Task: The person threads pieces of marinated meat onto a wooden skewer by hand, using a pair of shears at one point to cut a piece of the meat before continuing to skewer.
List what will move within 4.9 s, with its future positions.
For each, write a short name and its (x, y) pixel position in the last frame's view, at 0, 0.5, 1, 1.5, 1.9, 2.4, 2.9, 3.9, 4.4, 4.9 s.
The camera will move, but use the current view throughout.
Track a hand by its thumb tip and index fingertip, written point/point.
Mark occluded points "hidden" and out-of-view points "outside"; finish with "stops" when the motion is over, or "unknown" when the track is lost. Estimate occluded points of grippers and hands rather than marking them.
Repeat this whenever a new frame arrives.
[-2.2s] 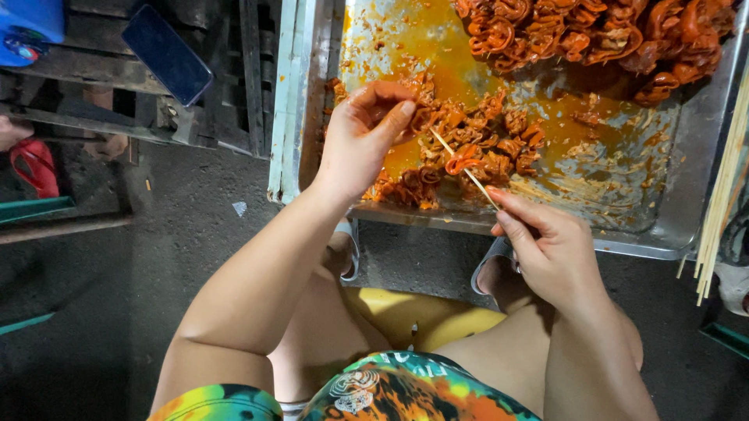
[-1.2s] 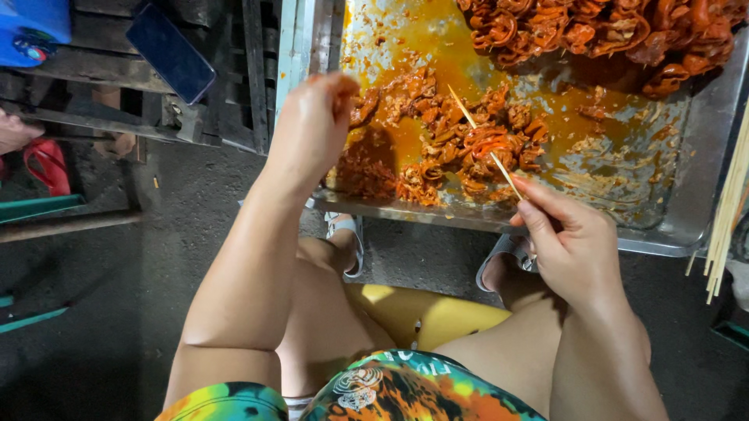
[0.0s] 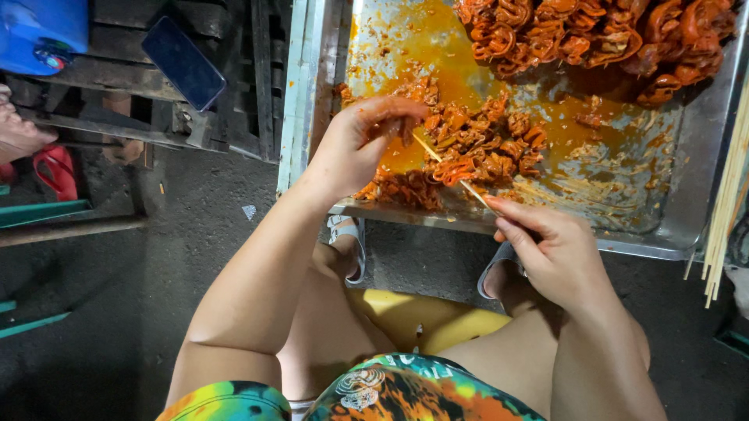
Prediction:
wooden skewer: (456, 175) (460, 173) (466, 175) (490, 144) (491, 146) (480, 156) (467, 172) (469, 167) (453, 161) (474, 136)
folded marinated meat strip: (453, 172) (458, 170) (463, 171) (492, 148) (493, 147) (484, 160) (471, 173) (471, 166) (449, 150) (495, 165)
marinated meat strip: (408, 124) (412, 113) (442, 132) (481, 127) (480, 126) (471, 140) (455, 155) (459, 148) hidden hidden
marinated meat strip: hidden hidden hidden hidden (405, 151) (404, 125) (411, 122) (434, 125) (444, 123) (474, 133)
left hand: (390, 132)/(416, 114) (394, 105)/(422, 106) (427, 137)/(449, 113) (428, 164)/(429, 133) (393, 171)/(406, 150) (404, 126)/(402, 122) (409, 118)/(405, 106) (433, 134)/(438, 120) (430, 114)/(446, 103) (464, 151)/(472, 118)
right hand: (504, 224)/(493, 200) (505, 221)/(495, 196) (506, 222)/(496, 197) (529, 209)/(522, 180) (530, 206)/(523, 179) (525, 213)/(517, 189) (517, 222)/(507, 197) (513, 219)/(504, 194) (494, 217)/(489, 201) (509, 205)/(507, 194)

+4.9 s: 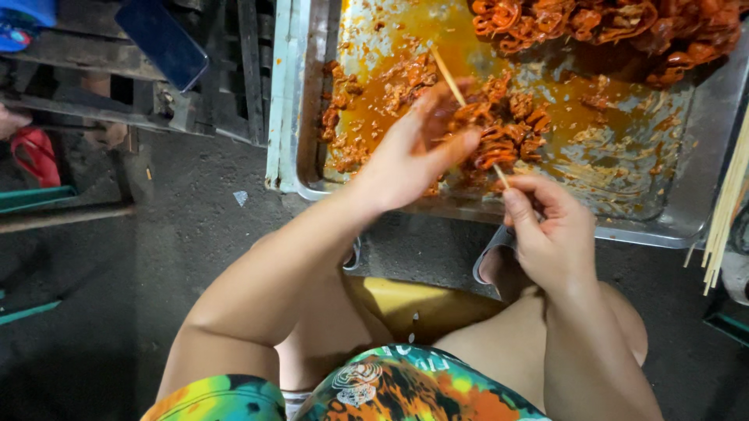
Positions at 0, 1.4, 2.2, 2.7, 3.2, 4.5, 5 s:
wooden skewer: (474, 124) (466, 143) (463, 150) (463, 151) (478, 129) (515, 129) (529, 116)
folded marinated meat strip: (495, 154) (489, 167) (484, 171) (481, 172) (502, 161) (535, 162) (549, 154)
marinated meat strip: (474, 120) (470, 146) (465, 151) (461, 150) hidden hidden hidden
marinated meat chunk: hidden (417, 73) (417, 87) (416, 86) (466, 112) (503, 110) (516, 95)
left hand: (463, 139)/(472, 105) (384, 74)/(396, 53) (407, 103)/(418, 71) (394, 77)/(400, 72) (458, 102)/(466, 90) (434, 105)/(424, 88) (463, 168)/(477, 144)
right hand: (510, 195)/(507, 185) (515, 204)/(512, 193) (510, 209)/(504, 196) (504, 210)/(500, 199) (525, 200)/(523, 188) (558, 204)/(556, 190) (573, 197)/(570, 182)

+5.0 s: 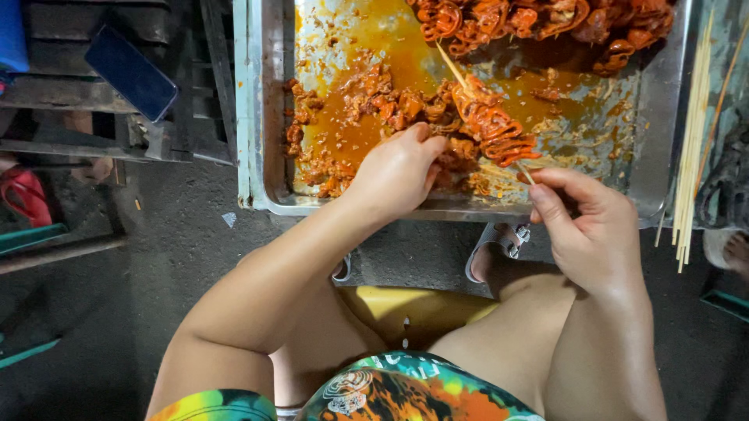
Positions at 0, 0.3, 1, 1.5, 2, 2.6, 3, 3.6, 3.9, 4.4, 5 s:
wooden skewer: (487, 115) (483, 118) (452, 149) (449, 151) (448, 151) (443, 140) (437, 132) (440, 120) (510, 93) (482, 131) (546, 85)
folded marinated meat strip: (510, 151) (509, 153) (478, 175) (479, 179) (476, 177) (470, 168) (465, 167) (464, 155) (527, 136) (512, 162) (564, 132)
marinated meat chunk: (472, 96) (466, 98) (435, 129) (434, 135) (434, 134) hidden hidden hidden hidden hidden hidden
marinated meat chunk: (446, 154) (424, 123) (382, 91) (371, 89) (395, 105) (419, 114) (412, 104) (416, 87) (494, 48) (452, 100) (532, 41)
marinated meat chunk: hidden hidden hidden hidden hidden hidden hidden hidden (455, 153) (404, 102) (432, 151)
left hand: (431, 170)/(442, 146) (422, 136)/(425, 113) (359, 91)/(367, 76) (355, 86)/(353, 68) (385, 109)/(396, 81) (426, 133)/(424, 96) (428, 134)/(423, 99) (460, 158)/(455, 115) (437, 179)/(448, 167) (390, 106)/(393, 91) (441, 163)/(440, 124)
right hand: (536, 191)/(534, 176) (535, 195)/(533, 180) (507, 207)/(501, 193) (509, 213)/(502, 199) (504, 212)/(497, 198) (498, 203)/(488, 192) (492, 198)/(483, 189) (494, 193)/(490, 180) (542, 179)/(534, 168) (543, 195)/(536, 183) (578, 173)/(570, 165)

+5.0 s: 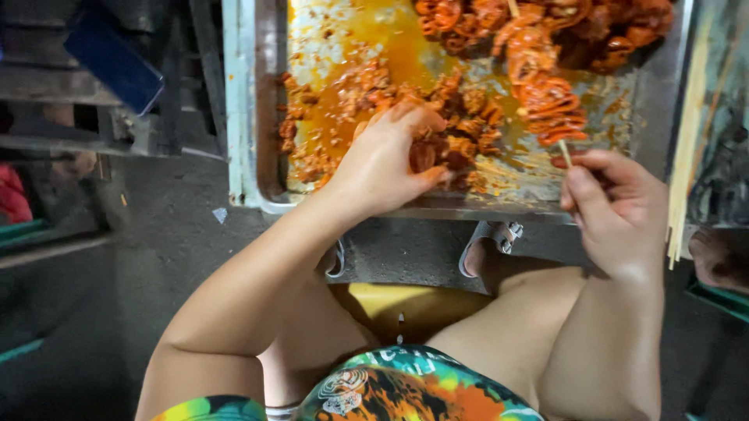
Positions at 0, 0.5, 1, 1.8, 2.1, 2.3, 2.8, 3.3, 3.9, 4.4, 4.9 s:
wooden skewer: (540, 82) (531, 81) (474, 136) (473, 139) (469, 140) (467, 141) (465, 139) (463, 138) (463, 128) (457, 124) (473, 90)
folded marinated meat strip: (558, 130) (558, 130) (504, 163) (502, 164) (499, 166) (497, 168) (492, 165) (488, 163) (487, 158) (480, 155) (496, 125)
marinated meat strip: hidden (462, 105) (405, 79) (399, 83) (394, 75) (398, 81) (413, 92) (405, 84) (422, 84) (424, 88) (445, 45)
left hand: (436, 162)/(434, 122) (456, 109)/(464, 91) (383, 79)/(402, 64) (380, 80)/(387, 66) (373, 77)/(375, 64) (375, 80)/(376, 66) (397, 89)/(395, 81) (391, 84)/(393, 65) (405, 96)/(402, 51) (456, 131)/(455, 102) (455, 136)/(441, 74)
right hand: (573, 171)/(564, 162) (575, 174)/(568, 163) (539, 196)/(534, 182) (532, 195)/(526, 186) (531, 198)/(526, 186) (529, 199)/(524, 184) (522, 199)/(517, 186) (518, 196)/(513, 184) (516, 193)/(508, 181) (508, 191)/(499, 181) (525, 164)/(518, 150)

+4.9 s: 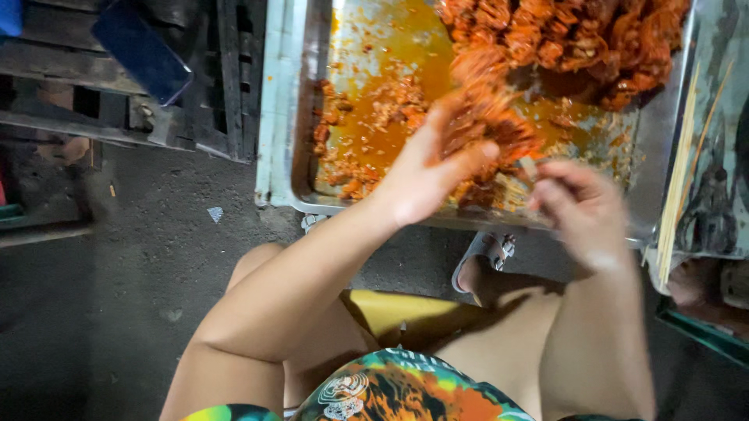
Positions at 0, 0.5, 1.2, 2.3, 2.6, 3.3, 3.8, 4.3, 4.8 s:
wooden skewer: (496, 111) outside (373, 5) stops
wooden skewer: hidden hidden hidden outside (635, 131) (492, 161) (493, 167) (503, 145) (516, 145)
marinated meat strip: (477, 68) (414, 8) hidden hidden hidden hidden hidden hidden hidden
smooth orange meat piece: hidden hidden hidden hidden (442, 117) (452, 111) (464, 126) (516, 168) (527, 168)
left hand: (492, 153)/(481, 95) (470, 186)/(477, 164) (447, 188)/(453, 167) (442, 144)/(450, 135) (457, 119)/(447, 108) (437, 105)/(449, 91) (461, 127)/(466, 103) (471, 153)/(475, 88) (442, 168)/(449, 159)
right hand: (542, 184)/(536, 170) outside (686, 47)/(697, 18) (744, 217)/outside (639, 206)/(638, 182) (532, 211)/(522, 188) (525, 208)/(517, 186) (532, 201)/(534, 194) (544, 202)/(544, 191)

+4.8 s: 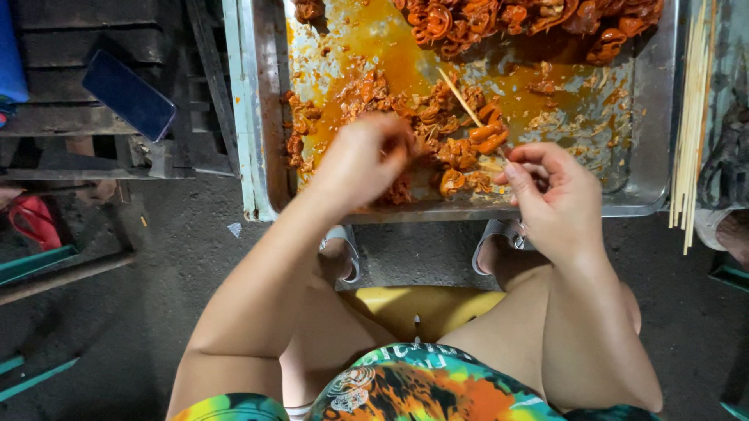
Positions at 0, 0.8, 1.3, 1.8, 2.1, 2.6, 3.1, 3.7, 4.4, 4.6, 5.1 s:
wooden skewer: (473, 115) (471, 118) (448, 139) (438, 145) (443, 137) (448, 136) (444, 139) (444, 140) (416, 105) (411, 99) (469, 88)
smooth orange meat piece: (488, 137) (486, 138) (467, 154) (457, 160) (459, 152) (463, 152) (458, 156) (456, 155) (427, 121) (445, 145) (492, 129)
marinated meat strip: hidden (383, 103) (388, 98) (384, 93) (389, 94) (394, 107) (419, 110) (420, 113) (407, 96) (430, 113) (478, 103)
left hand: (401, 150)/(408, 140) (390, 123)/(391, 112) (382, 87)/(392, 80) (384, 86)/(381, 69) (386, 90)/(382, 75) (385, 99)/(381, 82) (410, 110)/(406, 91) (409, 116)/(413, 96) (409, 101)/(414, 80) (439, 128)/(447, 104) (359, 102)/(364, 77)
right hand: (510, 168)/(510, 157) (510, 167)/(508, 160) (496, 182)/(491, 167) (487, 185)/(481, 171) (487, 180)/(485, 166) (485, 176)/(484, 163) (479, 179)/(478, 165) (476, 183)/(475, 171) (471, 173)/(468, 165) (463, 170)/(462, 162) (510, 161)/(510, 154)

